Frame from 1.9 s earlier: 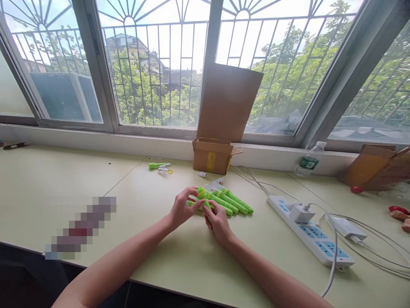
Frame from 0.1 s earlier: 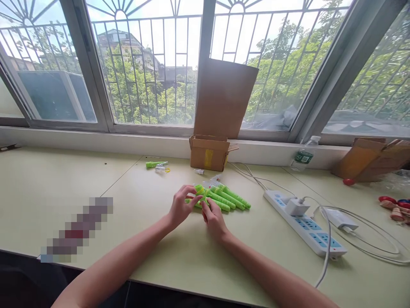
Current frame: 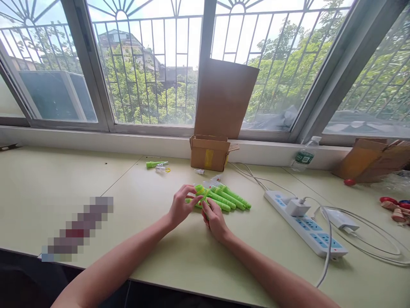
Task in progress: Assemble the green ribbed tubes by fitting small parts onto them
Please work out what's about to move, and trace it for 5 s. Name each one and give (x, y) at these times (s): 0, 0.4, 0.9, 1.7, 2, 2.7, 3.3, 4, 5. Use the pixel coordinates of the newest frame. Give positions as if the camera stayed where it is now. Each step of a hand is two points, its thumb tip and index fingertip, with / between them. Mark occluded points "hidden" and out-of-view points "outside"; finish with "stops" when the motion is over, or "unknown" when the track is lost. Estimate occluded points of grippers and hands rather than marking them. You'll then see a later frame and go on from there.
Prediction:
right hand: (202, 201)/(205, 211) (202, 200)/(202, 210) (204, 199)/(202, 210) (203, 201)/(203, 209) (199, 201)/(198, 209) (204, 201)/(205, 212) (198, 205)/(200, 207) (200, 202)/(198, 201) (202, 201)/(203, 209)

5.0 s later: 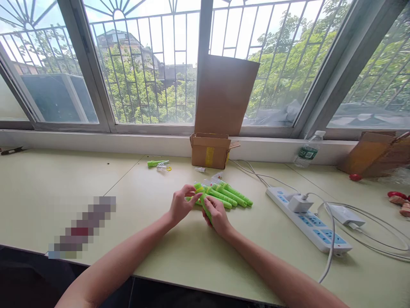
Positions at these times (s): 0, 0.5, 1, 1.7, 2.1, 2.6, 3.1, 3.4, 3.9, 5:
right hand: (203, 199)/(204, 207) (200, 200)/(201, 201) (201, 199)/(199, 196) (199, 203)/(202, 198) (201, 201)/(203, 202) (198, 203)/(202, 201) (201, 200)/(201, 207) (198, 203)/(202, 200) (200, 200)/(200, 203) (199, 202)/(201, 209)

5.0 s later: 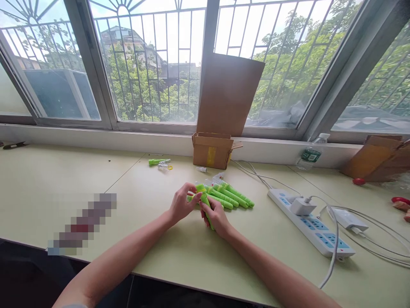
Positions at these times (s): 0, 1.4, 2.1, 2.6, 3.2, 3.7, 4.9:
left hand: (200, 194)/(197, 193) (185, 179)/(184, 181) (186, 177)/(184, 179) (165, 169)/(172, 171) (174, 177)/(174, 175) (185, 180)/(180, 177) unknown
right hand: (200, 202)/(203, 209) (199, 201)/(201, 207) (200, 201)/(200, 207) (200, 202)/(200, 207) (200, 202)/(199, 206) (200, 201)/(199, 206) (208, 198)/(205, 200)

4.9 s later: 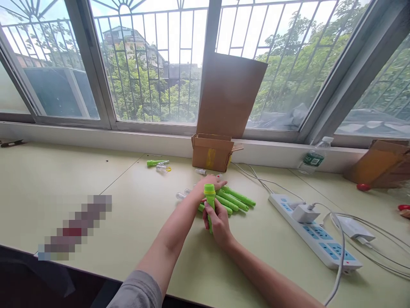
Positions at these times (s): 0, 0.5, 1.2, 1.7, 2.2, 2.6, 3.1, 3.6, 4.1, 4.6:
small white nozzle tip: hidden (212, 173) (174, 173) (172, 171) (171, 173) (167, 175) (149, 176) (143, 173) (134, 170) (147, 171)
clear plastic cap: hidden (208, 172) (169, 173) (167, 171) (166, 173) (164, 174) (152, 172) (148, 168) (141, 166) hidden

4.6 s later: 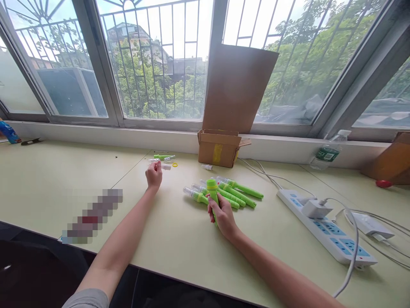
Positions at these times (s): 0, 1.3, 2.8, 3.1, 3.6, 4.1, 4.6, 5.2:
green ribbed tube with yellow ring: (214, 198) (204, 198) (205, 198) (206, 198) stops
small white nozzle tip: (156, 165) (192, 179) (196, 182) (197, 179) (200, 176) stops
clear plastic cap: hidden (154, 163) (154, 163) (154, 163) (154, 163) (148, 160) (145, 160) (144, 161)
left hand: (159, 162)/(161, 166) (189, 169)/(189, 174) (198, 176)/(198, 176) (201, 177)/(200, 174) (169, 163)/(168, 162) (157, 167)/(155, 159) (151, 167)/(149, 165) (147, 167)/(146, 164)
right hand: (209, 198)/(210, 203) (200, 204)/(198, 199) (202, 203)/(200, 203) (202, 202)/(204, 207) stops

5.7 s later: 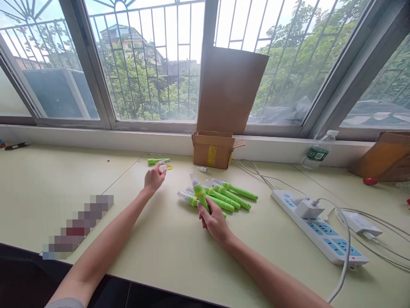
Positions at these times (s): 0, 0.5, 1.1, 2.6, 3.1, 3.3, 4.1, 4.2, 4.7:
small white nozzle tip: (194, 180) (194, 179) (194, 179) (194, 179) (187, 184) (188, 187) (184, 189) (184, 189) (188, 184)
clear plastic cap: (161, 169) (173, 178) (171, 177) (167, 174) (174, 176) (179, 183) (172, 185) (172, 185) (179, 180)
left hand: (165, 170)/(163, 165) (177, 179)/(175, 176) (176, 179)/(174, 174) (175, 174)/(173, 171) (180, 170)/(180, 168) (190, 179)/(187, 178) (187, 178)/(181, 181) (187, 179)/(182, 180) (188, 178)/(182, 173)

